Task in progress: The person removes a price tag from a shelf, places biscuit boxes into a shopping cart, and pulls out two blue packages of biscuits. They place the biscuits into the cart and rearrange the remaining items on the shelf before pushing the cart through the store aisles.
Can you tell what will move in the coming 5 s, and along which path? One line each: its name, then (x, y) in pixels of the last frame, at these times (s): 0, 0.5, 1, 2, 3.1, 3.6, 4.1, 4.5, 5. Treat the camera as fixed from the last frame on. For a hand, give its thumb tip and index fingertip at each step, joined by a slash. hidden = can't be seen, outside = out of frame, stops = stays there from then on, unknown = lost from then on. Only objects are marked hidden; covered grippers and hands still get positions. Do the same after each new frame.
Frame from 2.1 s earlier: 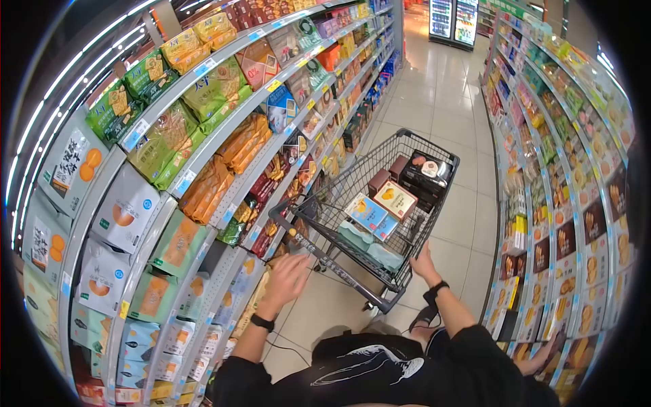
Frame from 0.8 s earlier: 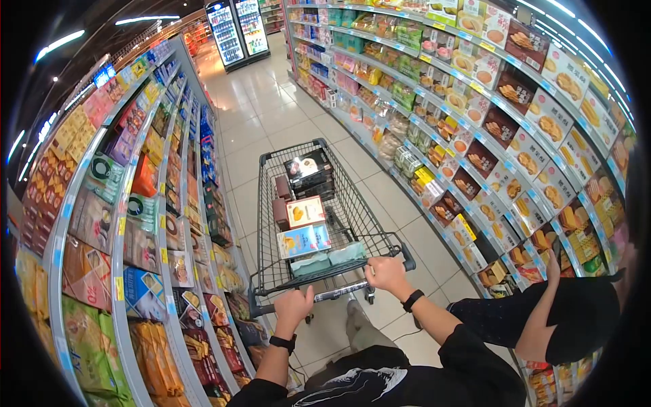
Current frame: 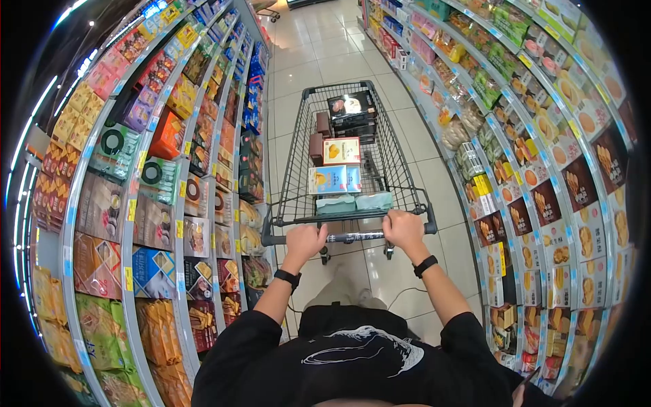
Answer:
black wire shopping cart: (344, 163) (325, 114) (319, 81) (326, 37) (301, 17) (304, 9) (301, 3) (296, 0) outside
left hand: (325, 227)/(314, 238) (325, 170)/(314, 184) (318, 121)/(309, 134) (300, 66)/(297, 70) (295, 32)/(290, 39) (293, 22)/(290, 28) (292, 14)/(289, 19) (290, 9)/(287, 14) (285, 5)/(283, 9)
right hand: (386, 219)/(392, 221) (381, 159)/(384, 162) (365, 111)/(370, 114) (339, 60)/(346, 67) (327, 28)/(329, 31) (322, 18)/(324, 20) (317, 11)/(320, 13) (313, 5)/(315, 7) (306, 1)/(308, 3)

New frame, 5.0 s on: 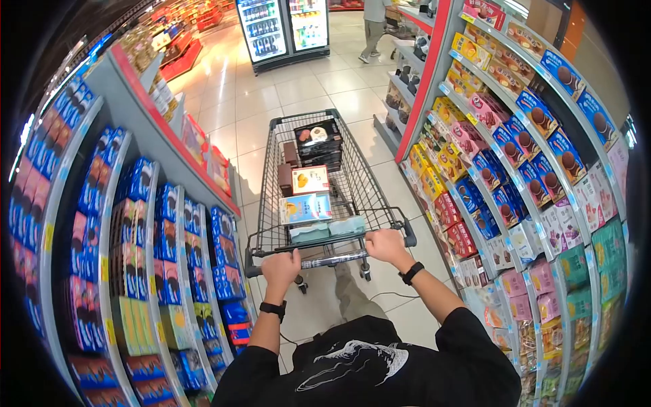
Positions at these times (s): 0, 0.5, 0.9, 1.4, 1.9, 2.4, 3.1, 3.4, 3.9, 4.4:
black wire shopping cart: (317, 188) (303, 125) (289, 94) (278, 72) (270, 57) (264, 48) (238, 46) (224, 49) (205, 54) (189, 58)
left hand: (296, 250)/(290, 262) (276, 177)/(271, 189) (270, 135)/(265, 146) (263, 106)/(258, 116) (258, 83)/(254, 92) (256, 69)/(253, 76) (240, 62)/(237, 70) (228, 62)/(226, 69) (209, 66)/(208, 71) (193, 68)/(193, 73)
right hand: (370, 242)/(372, 243) (337, 171)/(342, 175) (322, 130)/(327, 134) (306, 101)/(311, 105) (294, 78)/(298, 81) (288, 63)/(291, 64) (266, 54)/(268, 54) (252, 53)/(254, 54) (229, 54)/(231, 54) (210, 56)/(212, 55)

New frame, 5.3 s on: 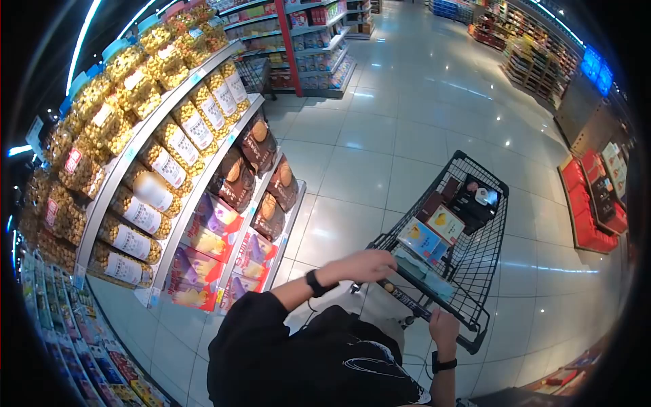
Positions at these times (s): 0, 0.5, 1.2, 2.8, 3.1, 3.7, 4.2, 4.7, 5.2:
black wire shopping cart: (444, 239) (455, 196) (464, 150) (464, 130) (464, 130) (456, 151) stops

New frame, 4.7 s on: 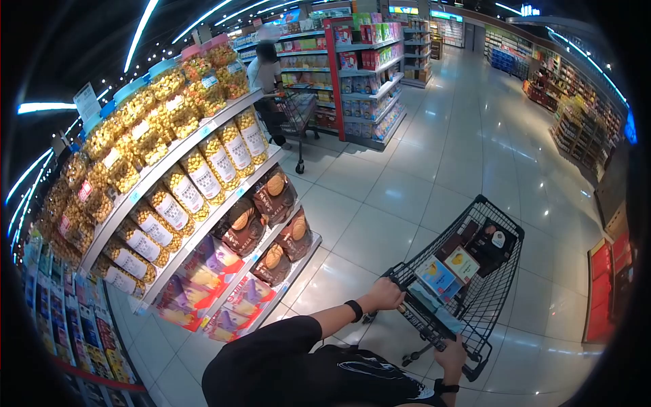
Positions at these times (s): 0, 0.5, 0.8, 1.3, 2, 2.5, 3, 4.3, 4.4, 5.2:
black wire shopping cart: (459, 277) (459, 278) (459, 276) (456, 279) (454, 278) (455, 277) (454, 280) (445, 269) (444, 267) (451, 221)
left hand: (403, 295)/(389, 299) (402, 295)/(389, 298) (401, 295)/(388, 298) (402, 298)/(389, 301) outside outside/(204, 402) (356, 213)/(352, 209) (406, 293)/(401, 293) (405, 292)/(401, 292) (416, 237)/(413, 237)
right hand: (437, 350)/(442, 346) (436, 351)/(442, 346) (437, 351)/(443, 346) (438, 353)/(444, 346) (438, 354)/(443, 351) (440, 352)/(445, 346) (440, 352)/(444, 347) (431, 357)/(437, 353) (431, 355)/(437, 351) (451, 296)/(456, 293)

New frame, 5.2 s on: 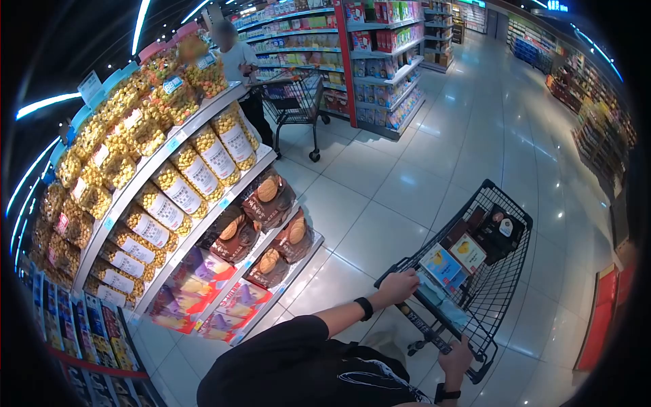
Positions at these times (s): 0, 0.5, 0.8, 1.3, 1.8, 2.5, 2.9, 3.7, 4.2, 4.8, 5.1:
black wire shopping cart: (463, 267) (478, 222) (483, 188) (487, 155) (493, 137) (497, 117) (492, 113) (493, 99) (504, 96) stops
left hand: (418, 286)/(415, 284) (427, 204)/(427, 202) (452, 195)/(452, 193) (461, 173)/(460, 174) (469, 153)/(467, 155) (479, 127)/(477, 129) (481, 119)/(480, 122) (482, 109)/(481, 109) (488, 104)/(487, 104) stops
right hand: (444, 351)/(451, 347) (473, 295)/(477, 293) (479, 266)/(484, 261) (488, 216)/(491, 213) (495, 183)/(498, 182) (504, 153)/(505, 146) (505, 151)/(508, 143) (505, 125)/(507, 121) (510, 122)/(512, 119) stops

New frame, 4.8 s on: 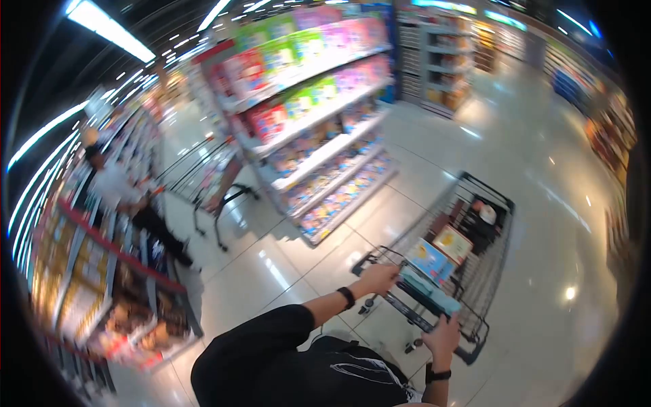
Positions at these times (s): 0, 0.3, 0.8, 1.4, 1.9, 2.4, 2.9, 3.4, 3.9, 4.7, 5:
black wire shopping cart: (448, 256) (444, 262) (440, 260) (436, 261) (435, 263) (434, 265) (438, 268) (440, 262) (436, 265) (450, 265) (449, 265)
left hand: (397, 279)/(393, 277) (401, 278)/(398, 276) (405, 278)/(404, 276) (404, 282)/(402, 279) (400, 284)/(398, 281) (398, 285)/(397, 282) (396, 283)/(394, 280) (228, 354)/(225, 350) (162, 399)/(168, 393) outside (367, 364)/(358, 358)

